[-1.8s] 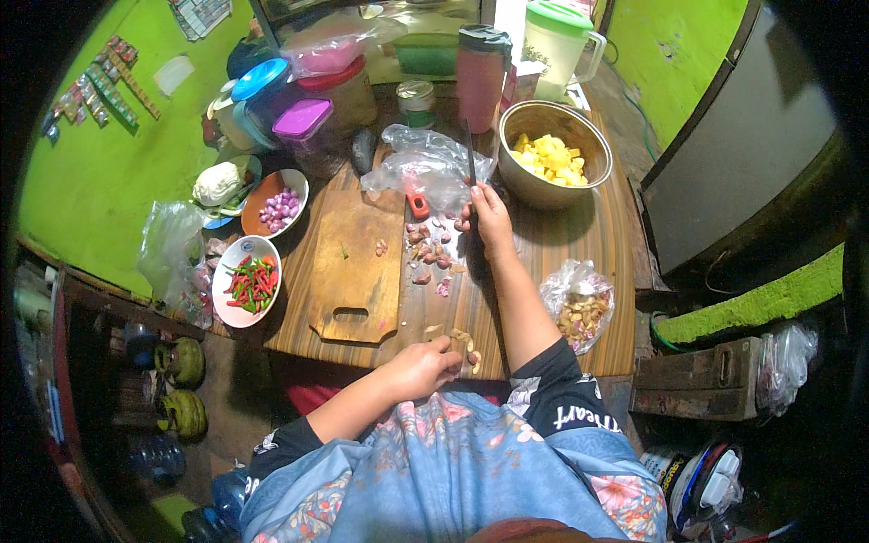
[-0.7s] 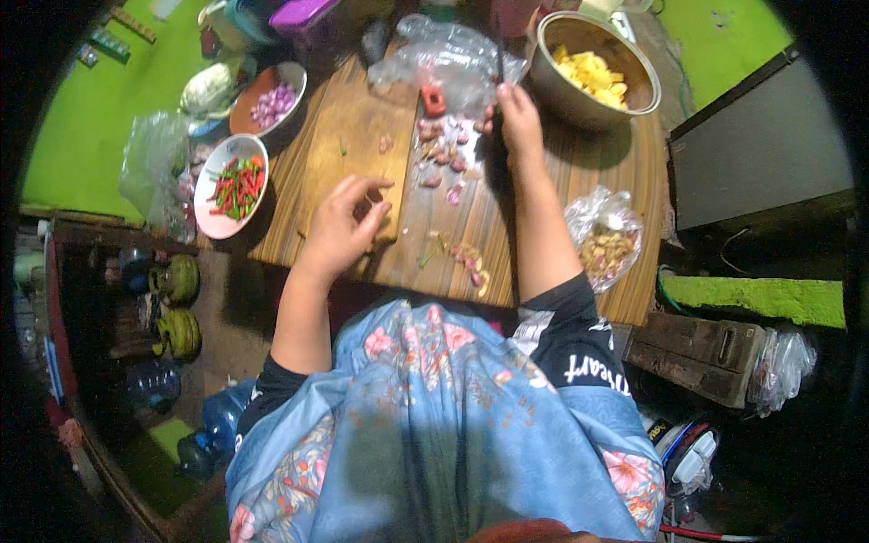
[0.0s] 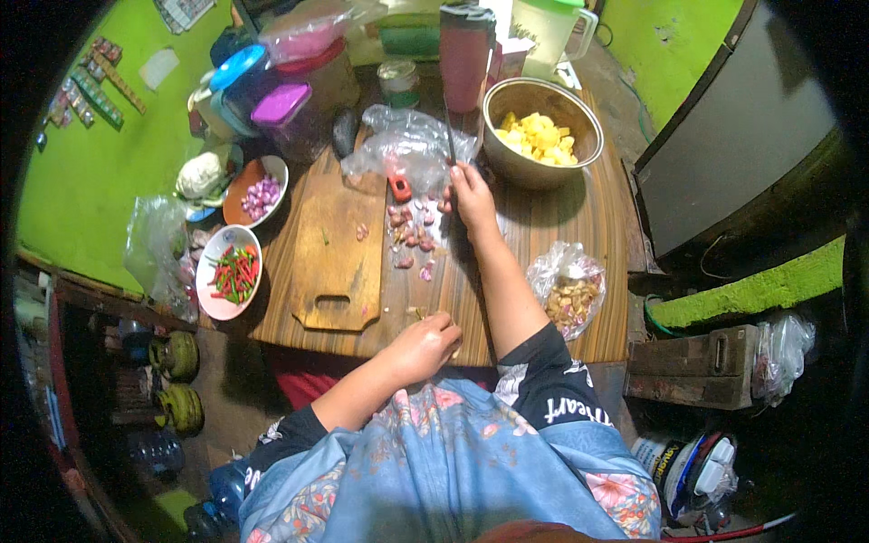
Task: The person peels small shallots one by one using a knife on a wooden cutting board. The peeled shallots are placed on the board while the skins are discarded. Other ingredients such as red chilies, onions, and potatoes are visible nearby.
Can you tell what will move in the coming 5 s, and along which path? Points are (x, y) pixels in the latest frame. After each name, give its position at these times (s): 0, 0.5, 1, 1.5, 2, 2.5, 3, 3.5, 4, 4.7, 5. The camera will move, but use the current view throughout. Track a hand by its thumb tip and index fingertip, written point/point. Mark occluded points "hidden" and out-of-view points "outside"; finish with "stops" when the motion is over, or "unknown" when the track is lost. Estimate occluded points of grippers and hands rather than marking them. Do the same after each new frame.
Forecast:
black-handled kitchen knife: (452, 162) (436, 167) (407, 190) (396, 190) (402, 196) (396, 198) (400, 193) (399, 192) (395, 193) (409, 185) (409, 188)
left hand: (454, 348)/(453, 340) (403, 197)/(399, 194) (401, 204)/(403, 198) (390, 202)/(389, 194) (394, 207)/(392, 195) (382, 203)/(385, 196) (391, 199)/(395, 192) (393, 202)/(392, 195) (387, 204)/(385, 194) (390, 196)/(390, 189) (390, 195)/(394, 191)
right hand: (452, 170)/(449, 166) (439, 180)/(432, 174) (419, 207)/(409, 196) (409, 210)/(401, 196) (409, 210)/(404, 195) (406, 214)/(399, 194) (408, 210)/(403, 187) (407, 210)/(402, 191) (406, 212)/(401, 194) (421, 201)/(408, 193) (418, 202)/(409, 190)

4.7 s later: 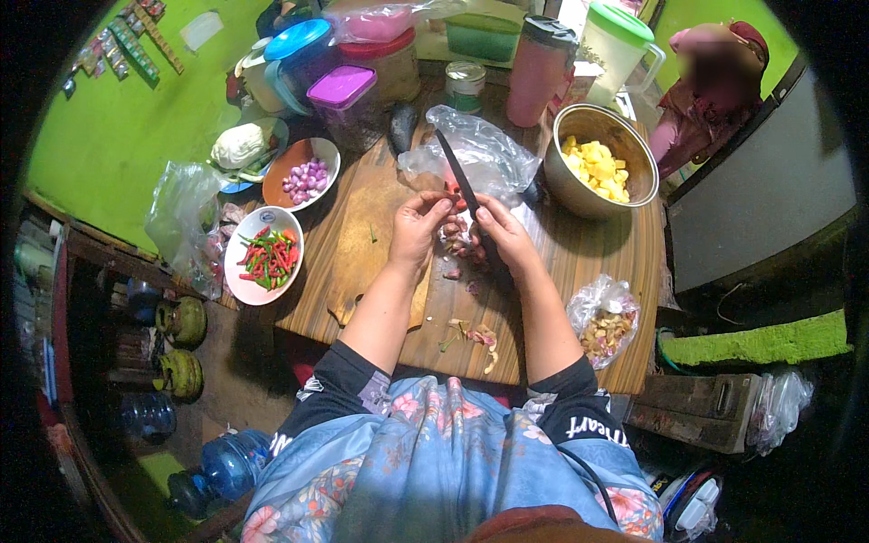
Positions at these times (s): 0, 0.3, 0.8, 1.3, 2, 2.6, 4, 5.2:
black-handled kitchen knife: (468, 194) (467, 197) (464, 196) (461, 197) (456, 199) (467, 192) (498, 177) (451, 199)
small purple shallot: hidden hidden hidden hidden hidden hidden (458, 207) (440, 201)
right hand: (479, 213)/(464, 201) (476, 214)/(465, 199) (475, 214)/(468, 202) (472, 216)/(465, 205) (469, 221)/(464, 203) (476, 209)/(465, 196) (503, 191)/(495, 180) (463, 223)/(460, 200)

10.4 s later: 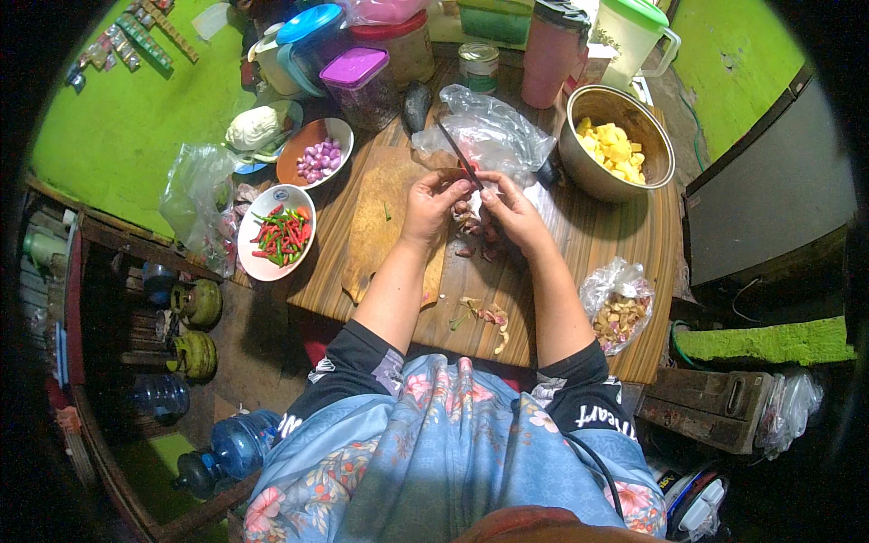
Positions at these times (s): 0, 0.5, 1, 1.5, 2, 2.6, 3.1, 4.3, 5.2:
black-handled kitchen knife: (474, 178) (485, 166) (468, 177) (473, 177) (466, 179) (506, 165) (508, 162) (483, 176) (477, 173)
small purple shallot: hidden hidden hidden hidden hidden hidden (462, 196) (462, 177) (473, 185)
left hand: (463, 183)/(465, 175) (459, 179)/(461, 169) (457, 182)/(461, 174) (461, 182)/(465, 173) (459, 182)/(460, 175) (368, 140)/(356, 131) (451, 192)/(454, 184) (459, 179)/(463, 175) (472, 192)/(476, 183)
right hand: (484, 192)/(476, 182) (492, 184)/(486, 174) (480, 199)/(474, 180) (484, 194)/(478, 181) (476, 198)/(476, 180) (506, 177)/(506, 163) (508, 174)/(508, 160) (491, 194)/(479, 185) (489, 195)/(483, 181)

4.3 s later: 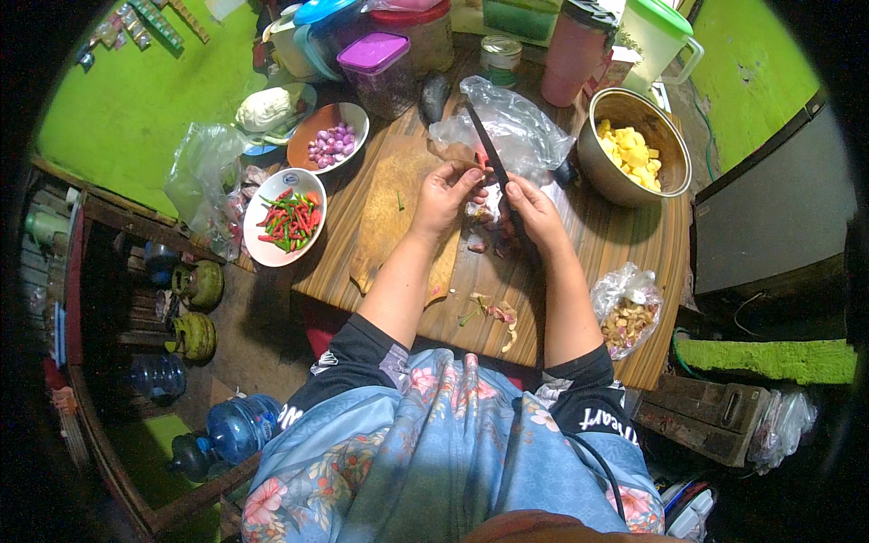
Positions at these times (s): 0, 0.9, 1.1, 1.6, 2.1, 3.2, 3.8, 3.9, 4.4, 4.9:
black-handled kitchen knife: (500, 171) (495, 168) (496, 170) (499, 166) (502, 165) (488, 173) (490, 170) (484, 169) (484, 180) (508, 166)
left hand: (477, 172)/(481, 169) (489, 186)/(493, 177) (487, 188)/(492, 179) (481, 180)/(483, 171) (475, 177)/(475, 163) (484, 190)/(484, 177) (483, 183)/(483, 169) (480, 182)/(479, 169) (473, 180)/(472, 170) (377, 132)/(375, 126)
right hand: (507, 190)/(495, 180) (506, 190)/(501, 176) (506, 190)/(502, 178) (510, 185)/(500, 179) (510, 185)/(500, 175) (491, 192)/(498, 180) (496, 189)/(496, 179) (495, 191)/(492, 178) (489, 194)/(488, 182) (509, 179)/(510, 168)

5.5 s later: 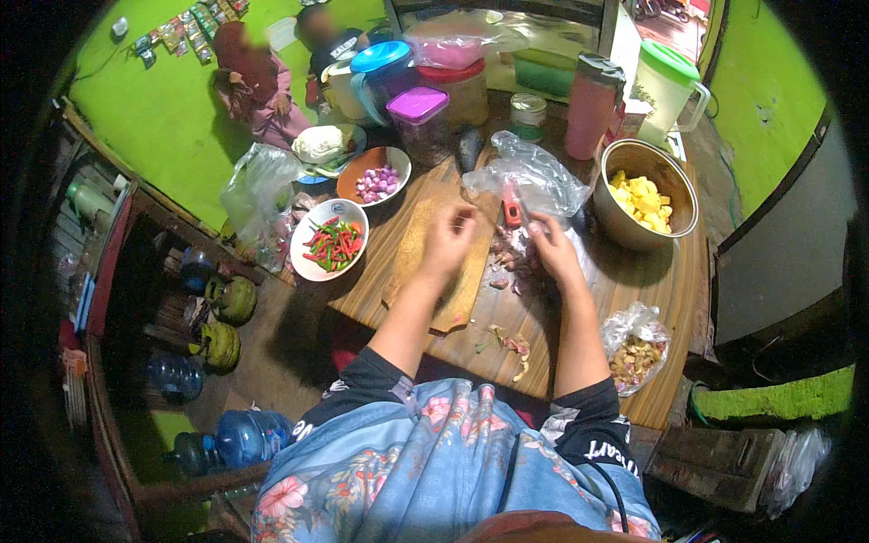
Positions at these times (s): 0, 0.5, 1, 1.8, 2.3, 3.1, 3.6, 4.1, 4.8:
black-handled kitchen knife: (528, 217) (562, 203) (527, 213) (510, 223) (512, 225) (510, 226) (509, 224) (511, 222) (541, 211)
left hand: (476, 221)/(477, 213) (529, 252)/(536, 241) (507, 226)/(509, 219) (504, 232)/(503, 221) (514, 238)/(514, 229) (506, 232)/(505, 223) (506, 230)/(510, 222) (507, 233)/(511, 223) (385, 170)/(379, 166)
right hand: (532, 227)/(535, 220) (561, 213)/(558, 210) (532, 228)/(528, 217) (517, 240)/(516, 222) (518, 236)/(522, 221) (516, 243)/(518, 222) (514, 240)/(520, 224) (517, 236)/(523, 227) (541, 220)/(544, 211)

